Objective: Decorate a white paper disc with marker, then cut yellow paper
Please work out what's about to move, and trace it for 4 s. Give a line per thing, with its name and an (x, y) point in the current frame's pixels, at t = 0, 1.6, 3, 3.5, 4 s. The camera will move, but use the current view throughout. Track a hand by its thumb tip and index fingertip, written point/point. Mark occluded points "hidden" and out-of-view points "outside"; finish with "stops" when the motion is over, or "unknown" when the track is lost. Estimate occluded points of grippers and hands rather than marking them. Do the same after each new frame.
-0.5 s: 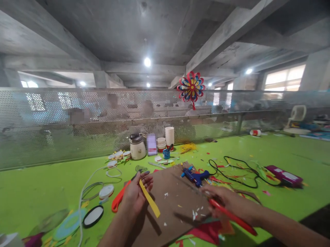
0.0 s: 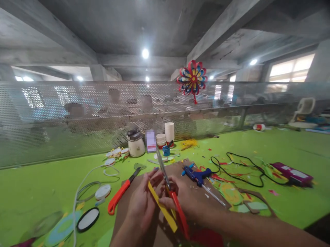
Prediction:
yellow paper strip: (162, 206) (166, 184) (154, 182) (154, 180) (156, 179)
red-handled scissors: hidden (179, 179) (184, 169) (180, 179) (182, 176)
left hand: (150, 174)/(157, 170) (170, 186)/(169, 188) (171, 184)/(171, 184) (169, 184)/(170, 184) (169, 183)/(170, 187)

